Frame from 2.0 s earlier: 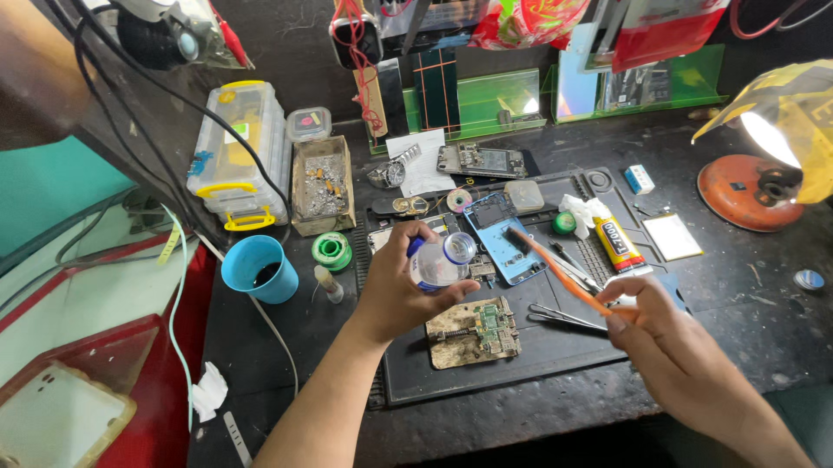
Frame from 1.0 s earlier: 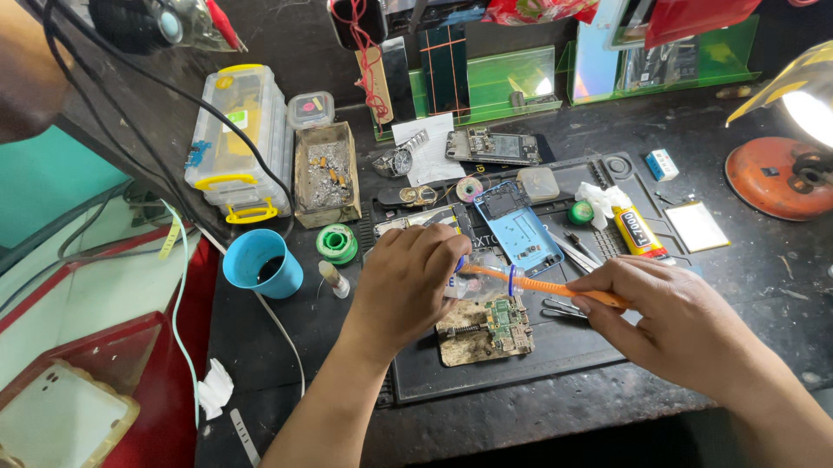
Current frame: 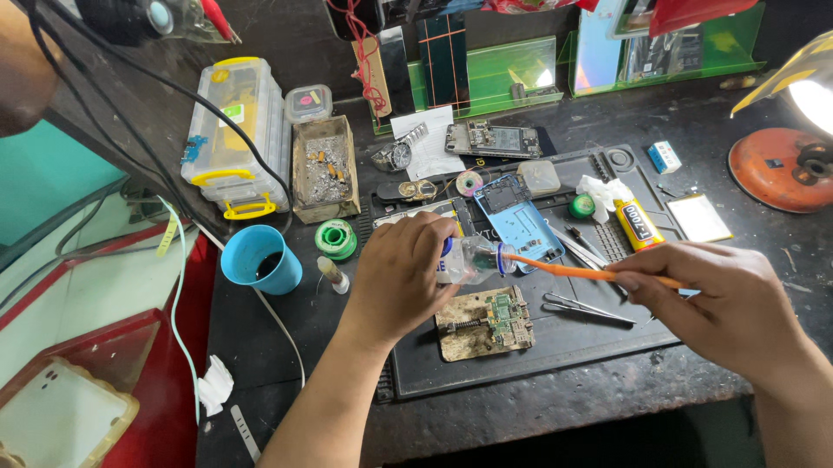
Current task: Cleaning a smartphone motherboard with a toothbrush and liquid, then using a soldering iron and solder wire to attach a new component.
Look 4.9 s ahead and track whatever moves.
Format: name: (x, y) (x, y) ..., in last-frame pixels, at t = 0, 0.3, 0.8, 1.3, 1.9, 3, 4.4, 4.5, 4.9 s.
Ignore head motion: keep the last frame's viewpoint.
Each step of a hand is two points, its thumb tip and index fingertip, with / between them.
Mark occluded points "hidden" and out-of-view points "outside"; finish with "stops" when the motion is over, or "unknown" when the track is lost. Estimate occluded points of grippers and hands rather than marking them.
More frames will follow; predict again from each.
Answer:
clear plastic thinner bottle: (466, 260) (461, 254) (435, 239) (403, 259) (394, 251) (414, 267) (401, 255) (397, 262) (422, 301)
blue bottle cap: (446, 246) (439, 241) (409, 221) (368, 250) (369, 240) (398, 229) (358, 207) (351, 203) (389, 230)
orange toothbrush: (582, 272) (610, 259) (618, 264) (577, 309) (578, 313) (581, 313) (586, 313) stops
left hand: (470, 276)/(452, 234) (468, 280)/(444, 227) (463, 264)/(424, 217) (440, 282)/(382, 237) (458, 275)/(378, 230) (407, 238)/(405, 207) (357, 204)/(376, 198) (337, 205)/(357, 176) (399, 227)/(410, 213)
right hand: (625, 280)/(615, 270) (655, 247)/(655, 271) (693, 259)/(676, 275) (627, 307)/(616, 321) (630, 315)/(613, 323) (638, 318)/(620, 325) (643, 315)/(623, 323) stops

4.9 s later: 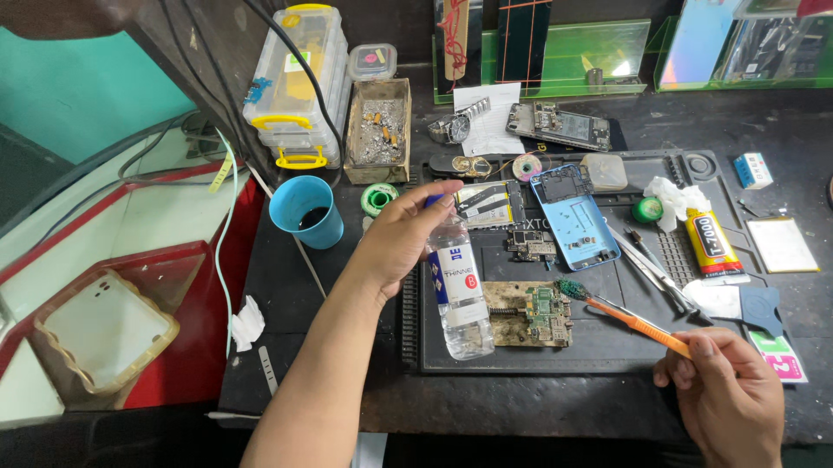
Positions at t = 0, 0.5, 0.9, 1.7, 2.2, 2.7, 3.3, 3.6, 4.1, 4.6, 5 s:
clear plastic thinner bottle: (457, 279) (458, 284) (429, 256) (325, 267) stops
blue bottle cap: (437, 200) (441, 202) (402, 181) (295, 244) stops
orange toothbrush: (638, 324) (636, 324) (634, 323) (620, 298) (627, 356) (581, 357) (585, 373) (587, 388) (588, 352) (567, 358) (570, 368)
left hand: (450, 197)/(464, 185) (454, 199)/(465, 179) (416, 190)/(413, 137) (350, 269)/(268, 206) (496, 319)/(504, 298) (502, 318)/(498, 313) (504, 319)/(501, 314) (502, 322)/(496, 310) (501, 323)/(512, 283) (499, 325)/(514, 273) (500, 325)/(512, 276)
right hand: (701, 337)/(676, 341) (700, 339)/(676, 339) (696, 337)/(675, 338) (672, 342)/(654, 313) (658, 387)/(653, 374) (629, 420)/(597, 367) (640, 438)/(605, 384) (651, 463)/(605, 396) (632, 414)/(604, 362) (612, 423)/(583, 372) (619, 428)/(590, 381)

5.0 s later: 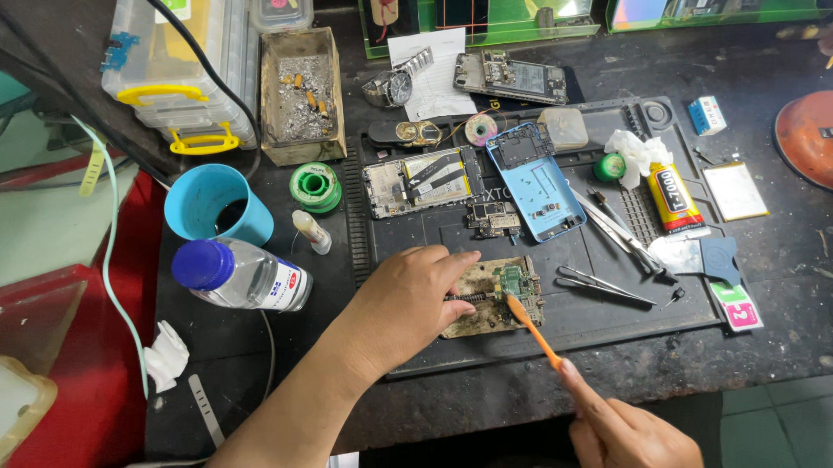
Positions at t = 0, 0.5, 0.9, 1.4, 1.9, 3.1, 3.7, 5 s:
orange toothbrush: (545, 348) (555, 331) (561, 348) (548, 350) (567, 341) (569, 329) (564, 333) (557, 328)
left hand: (469, 315)/(477, 258) (469, 314)/(477, 256) (469, 314)/(477, 259) (476, 322)/(487, 246) (515, 335)/(516, 224) (517, 340)/(521, 221) (516, 340)/(520, 221) (515, 337)/(525, 226)
right hand: (598, 403)/(567, 362) (611, 387)/(577, 345) (610, 399)/(584, 363) (598, 404)/(568, 365) (620, 395)/(589, 354) (624, 386)/(589, 342) (619, 390)/(587, 345) (597, 380)/(575, 336)

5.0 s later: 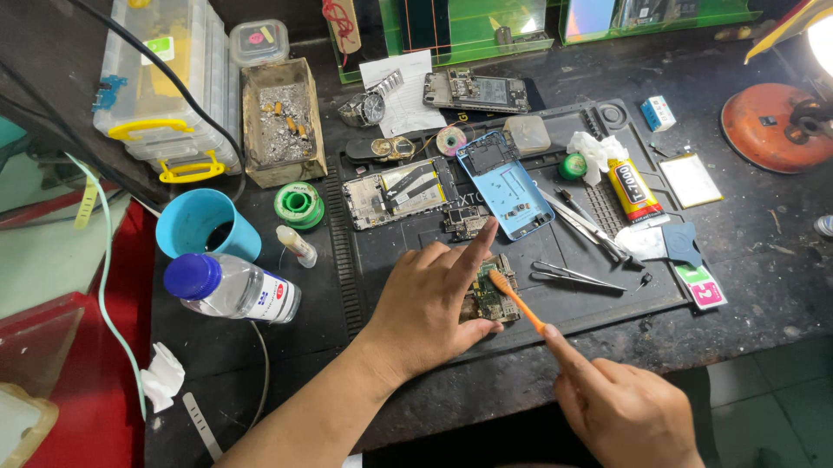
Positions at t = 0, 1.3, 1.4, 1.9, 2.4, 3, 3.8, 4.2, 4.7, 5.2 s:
orange toothbrush: (535, 320) (548, 321) (537, 340) (550, 339) (528, 340) (527, 324) (541, 328) (542, 326) (657, 295) (605, 266)
left hand: (497, 332)/(492, 225) (495, 332)/(484, 225) (492, 331)/(483, 225) (493, 332)/(484, 227) (493, 331)/(482, 222) (493, 331)/(482, 219) (497, 333)/(480, 218) (494, 332)/(480, 219) (477, 339)/(475, 231) (429, 288)/(436, 280)
right hand: (577, 366)/(550, 325) (600, 368)/(568, 329) (584, 384)/(561, 346) (603, 387)/(577, 347) (569, 393)/(550, 352) (566, 378)/(547, 334) (590, 376)/(569, 340) (595, 372)/(563, 338) (683, 326)/(698, 312) (602, 242)/(600, 212)

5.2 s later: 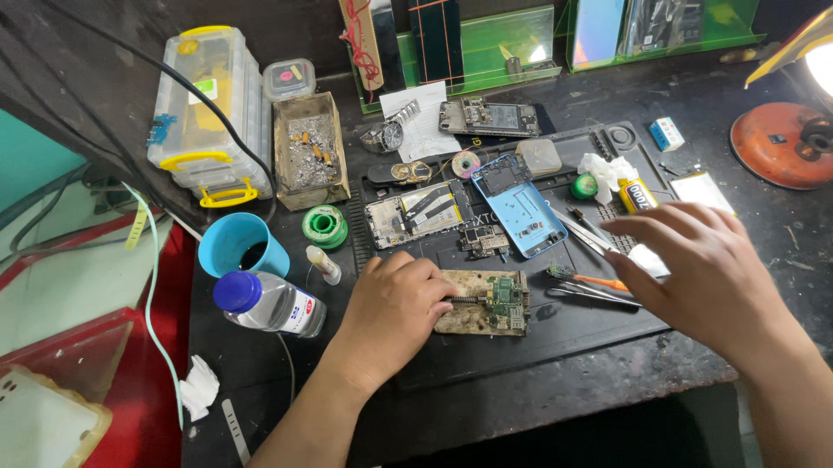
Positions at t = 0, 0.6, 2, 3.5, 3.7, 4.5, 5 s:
small pink wire spool: (465, 164) (463, 164) (430, 262) (430, 292) (414, 284) (446, 307) (451, 315)
left hand: (445, 306)/(452, 299) (452, 278)/(444, 256) (424, 262)/(444, 259) (476, 282)/(472, 282) (452, 270)/(453, 275) (483, 298)/(486, 290) (494, 308)/(493, 303)
right hand: (612, 261)/(609, 232) (466, 165)/(461, 150) (522, 254)/(496, 270) (514, 309)/(496, 274) (546, 326)/(541, 269) (562, 328)/(560, 264) (542, 312)/(539, 290)

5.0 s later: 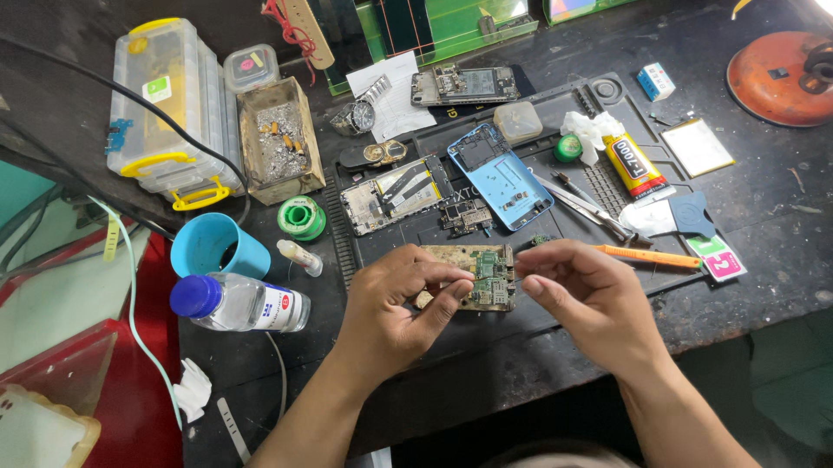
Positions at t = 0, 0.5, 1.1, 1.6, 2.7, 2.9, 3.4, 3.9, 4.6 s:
left hand: (467, 286)/(467, 280) (464, 290)/(464, 288) (469, 296)/(469, 283) (473, 294)/(474, 287) (477, 300)/(473, 296) (483, 301)/(480, 296) (467, 293)/(463, 289) (483, 312)/(487, 305) (467, 282)/(471, 291)
right hand: (526, 284)/(523, 262) (490, 280)/(490, 284) (484, 296)/(498, 282) (495, 286)/(486, 288) (485, 306)/(492, 297) (497, 303)/(505, 297) (553, 284)/(552, 289) (512, 300)/(514, 301) (540, 261)/(526, 272)

